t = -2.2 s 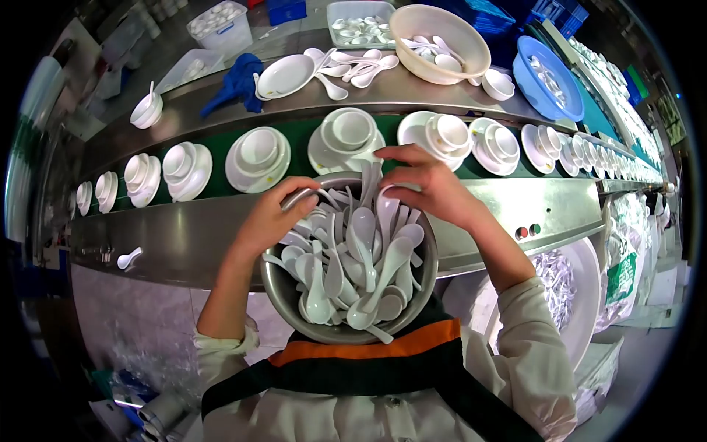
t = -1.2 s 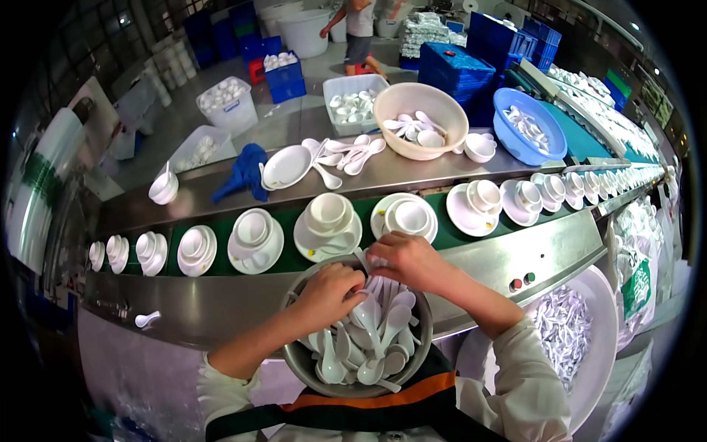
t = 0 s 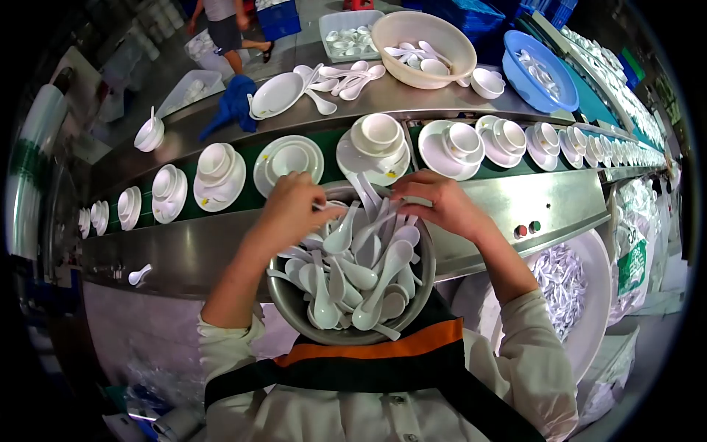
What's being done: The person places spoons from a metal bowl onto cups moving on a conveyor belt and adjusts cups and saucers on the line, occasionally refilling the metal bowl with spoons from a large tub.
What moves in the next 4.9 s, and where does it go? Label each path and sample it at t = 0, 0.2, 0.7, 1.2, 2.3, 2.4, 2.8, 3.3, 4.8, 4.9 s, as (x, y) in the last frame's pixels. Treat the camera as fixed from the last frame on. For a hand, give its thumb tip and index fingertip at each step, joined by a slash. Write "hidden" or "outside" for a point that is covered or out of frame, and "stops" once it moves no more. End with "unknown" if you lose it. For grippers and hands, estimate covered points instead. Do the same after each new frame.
metal bowl of spoons: (351, 263) (351, 263) (351, 263) (365, 262) (395, 258) (395, 258) (400, 254) (403, 249) (402, 241) (402, 241)
white ceramic spoon: (373, 227) (381, 222) (383, 166) (353, 169) (353, 169) hidden hidden hidden hidden hidden
white ceramic spoon: (341, 232) (345, 235) (327, 213) (325, 168) (315, 179) hidden hidden hidden hidden hidden
white ceramic spoon: hidden hidden (370, 192) (372, 177) (403, 170) hidden hidden hidden hidden hidden
white ceramic spoon: hidden hidden hidden hidden (413, 223) (413, 222) (415, 222) (467, 174) hidden hidden
white ceramic spoon: hidden hidden hidden hidden hidden hidden (361, 231) (401, 171) (334, 149) (328, 149)
left hand: (335, 213)/(318, 205) (347, 231)/(336, 221) (330, 201)/(328, 201) (325, 161)/(327, 151) (364, 192)/(364, 191) (365, 197)/(366, 189) (376, 210)/(373, 198) (352, 173)/(354, 174) (323, 166)/(317, 173) (318, 168)/(310, 175)
right hand: (403, 212)/(401, 197) (417, 216)/(415, 205) (404, 171)/(415, 171) (369, 189)/(373, 175) (448, 152)/(452, 142) (434, 157)/(432, 134) (438, 210)/(433, 199) (490, 169)/(489, 170) (442, 164)/(445, 155) (446, 162)/(446, 152)

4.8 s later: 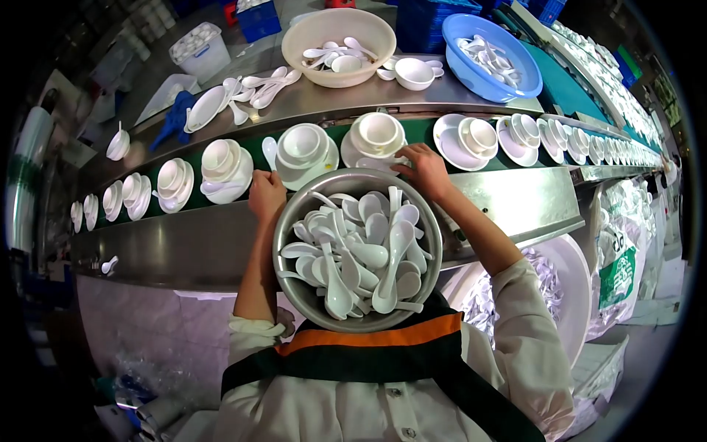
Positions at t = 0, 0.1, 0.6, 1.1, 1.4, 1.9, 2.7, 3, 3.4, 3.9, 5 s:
white ceramic spoon: (271, 154) (265, 154) (248, 168) (227, 196) (227, 196) hidden hidden hidden hidden hidden hidden
white ceramic spoon: (378, 165) (379, 161) (321, 169) (321, 169) (321, 169) (321, 169) hidden hidden hidden hidden hidden
white ceramic spoon: hidden hidden (440, 158) (387, 159) (387, 159) hidden hidden hidden hidden hidden hidden
white ceramic spoon: hidden hidden hidden (382, 219) (377, 215) (342, 144) (321, 168) hidden hidden hidden hidden
white ceramic spoon: hidden hidden hidden hidden (409, 202) (450, 154) (389, 157) hidden hidden hidden hidden
white ceramic spoon: hidden hidden hidden hidden hidden hidden hidden (400, 194) (438, 227) (439, 154) (349, 173)
white ceramic spoon: hidden hidden hidden hidden hidden hidden hidden hidden (422, 222) (446, 199) (430, 168)
left hand: (274, 171)/(269, 178) (269, 173)/(263, 180) (259, 176)/(247, 182) (378, 212)/(378, 204) (368, 207)/(376, 201) (322, 133)/(321, 131) (366, 180)/(365, 178) (406, 228)/(411, 198) (413, 234)/(418, 222) (438, 209)/(436, 201) (421, 224)/(434, 219)
right hand: (398, 164)/(401, 154) (396, 162)/(398, 151) (465, 164)/(462, 158) (414, 169)/(406, 148) (425, 215)/(411, 206) (464, 162)/(471, 158) (454, 158)/(453, 147) (433, 221)/(423, 213) (470, 216)/(470, 207) (461, 158)/(458, 159) (440, 170)/(439, 162)

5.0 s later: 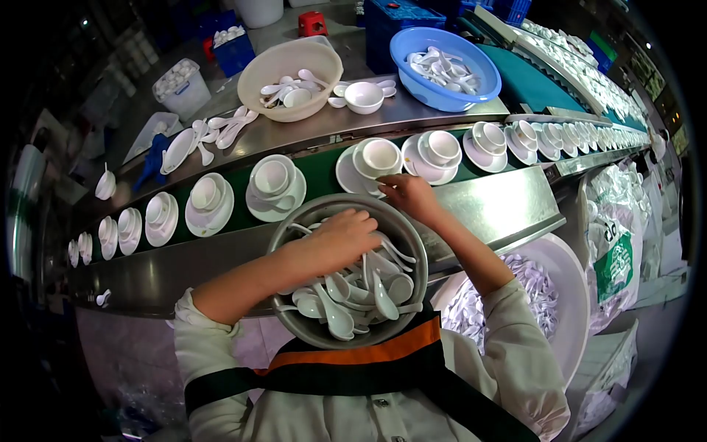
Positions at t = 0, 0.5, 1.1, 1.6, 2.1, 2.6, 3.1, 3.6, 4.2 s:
white ceramic spoon: hidden (381, 214) (386, 186) (386, 186) hidden hidden hidden hidden hidden
white ceramic spoon: hidden (351, 206) (304, 198) (274, 212) hidden hidden hidden hidden hidden
white ceramic spoon: hidden hidden (353, 232) (412, 175) (404, 182) hidden hidden hidden hidden
white ceramic spoon: hidden hidden hidden (336, 226) (354, 210) (330, 182) (360, 174) hidden hidden
white ceramic spoon: hidden hidden hidden hidden hidden (352, 226) (383, 188) hidden hidden
left hand: (358, 252)/(370, 244) (340, 216)/(337, 219) (301, 189)/(300, 196) (339, 233)/(340, 218) (358, 225)/(357, 218) (322, 143)/(328, 164) (345, 141)/(356, 160) (368, 269)/(367, 262) (359, 247)/(358, 232)
right hand: (383, 190)/(383, 181) (409, 215)/(403, 207) (378, 243)/(359, 236) (426, 187)/(428, 185) (397, 244)/(391, 215) (382, 229)/(379, 223) (391, 174)/(384, 174) (416, 181)/(419, 178) (438, 187)/(436, 179)

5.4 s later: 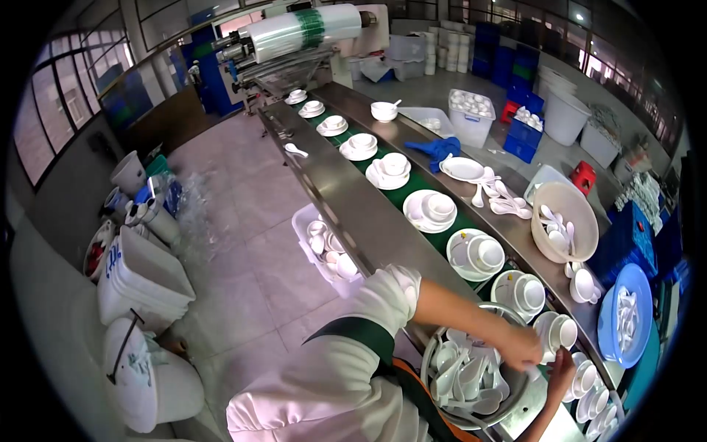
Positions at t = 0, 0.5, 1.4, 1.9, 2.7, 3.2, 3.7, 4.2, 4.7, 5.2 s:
white ceramic spoon: hidden (533, 329) (547, 342) (547, 342) (547, 342) hidden hidden hidden hidden hidden
white ceramic spoon: hidden hidden (507, 350) (523, 374) (546, 351) hidden hidden hidden hidden hidden
white ceramic spoon: hidden hidden hidden hidden (530, 359) (547, 359) hidden hidden hidden hidden
white ceramic spoon: hidden hidden hidden hidden hidden (529, 345) (543, 341) (545, 358) (545, 343) hidden
white ceramic spoon: hidden hidden hidden hidden hidden hidden hidden (489, 312) (545, 365) (542, 346)
left hand: (527, 364)/(529, 355) (546, 315)/(544, 319) (549, 334)/(542, 333) (514, 363)/(517, 358) (524, 352)/(524, 346) (527, 344)/(527, 339) (555, 336)/(548, 336) (493, 353)/(494, 349) (531, 353)/(533, 345) (520, 348)/(525, 345)
right hand: (565, 351)/(564, 344) (559, 368)/(553, 370) (551, 350)/(547, 348) (542, 367)/(546, 357) (551, 363)/(558, 354) (553, 371)/(554, 367) (554, 351)/(555, 345) (548, 365)/(544, 368) (554, 378)/(554, 376) (547, 366)/(552, 361)

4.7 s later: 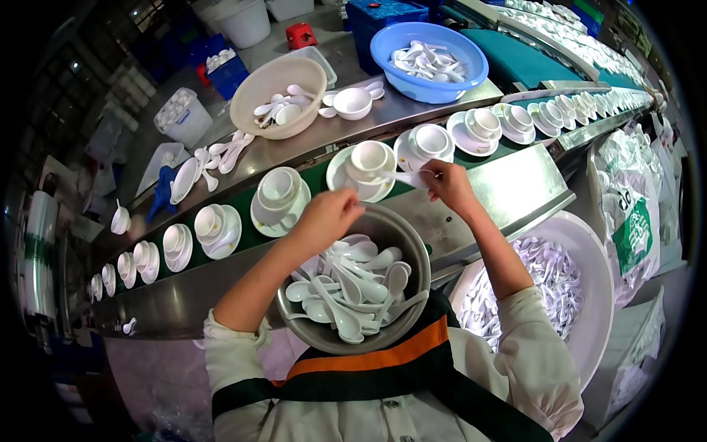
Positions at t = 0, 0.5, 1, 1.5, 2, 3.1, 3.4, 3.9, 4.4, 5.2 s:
white ceramic spoon: (407, 178) (375, 181) (328, 196) hidden hidden hidden hidden hidden hidden hidden
white ceramic spoon: hidden (361, 211) (400, 181) hidden hidden hidden hidden hidden hidden hidden
white ceramic spoon: hidden hidden (366, 245) (370, 213) (420, 164) hidden hidden hidden hidden hidden
white ceramic spoon: hidden hidden hidden (349, 193) (340, 193) (333, 166) (385, 172) hidden hidden hidden
white ceramic spoon: hidden hidden hidden hidden hidden hidden hidden hidden (337, 265) (309, 183)
white ceramic spoon: hidden hidden hidden hidden hidden hidden hidden hidden (387, 282) (426, 173)
left hand: (362, 211)/(355, 203) (350, 221)/(350, 213) (361, 256)/(358, 242) (350, 184)/(349, 187) (329, 176)/(330, 181) (305, 159)/(315, 158) (314, 185)/(310, 174) (271, 222)/(261, 219) (333, 273)/(325, 259) (298, 165)/(299, 172)
right hand: (425, 176)/(423, 174) (394, 191)/(394, 180) (417, 170)/(427, 172) (374, 179)/(362, 184) (421, 139)/(429, 137) (366, 154)/(348, 166) (407, 165)/(402, 157) (393, 184)/(387, 178) (393, 298)/(359, 278) (436, 166)/(439, 167)

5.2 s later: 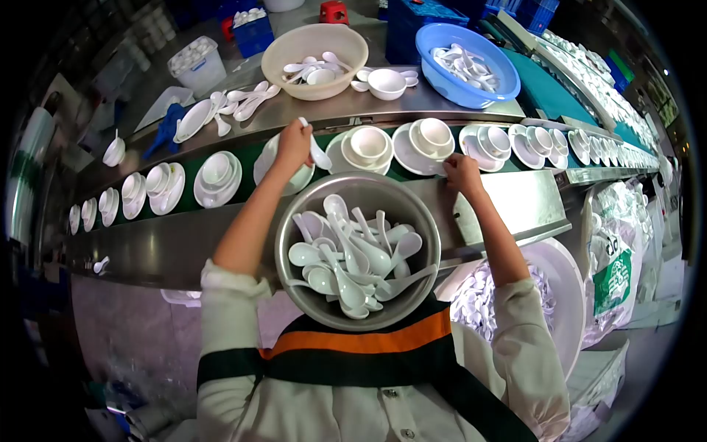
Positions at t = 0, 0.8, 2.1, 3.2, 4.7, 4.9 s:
white ceramic spoon: (316, 149) (283, 185) hidden hidden hidden hidden
white ceramic spoon: (431, 167) (349, 164) hidden hidden hidden hidden
white ceramic spoon: hidden (434, 162) (330, 168) hidden hidden hidden
white ceramic spoon: hidden hidden (402, 218) (269, 163) stops
white ceramic spoon: hidden hidden hidden (367, 212) (414, 157) (392, 157)
white ceramic spoon: hidden hidden hidden hidden (395, 188) (412, 190)
left hand: (312, 128)/(310, 135) (335, 214)/(338, 211) (338, 228)/(335, 219) (343, 227)/(343, 210) (386, 205)/(381, 196) (395, 204)/(393, 197)
right hand: (445, 162)/(447, 164) (462, 158)/(461, 158) (415, 232)/(408, 226) (391, 214)/(386, 205) (430, 173)/(434, 162) (422, 200)/(420, 179)

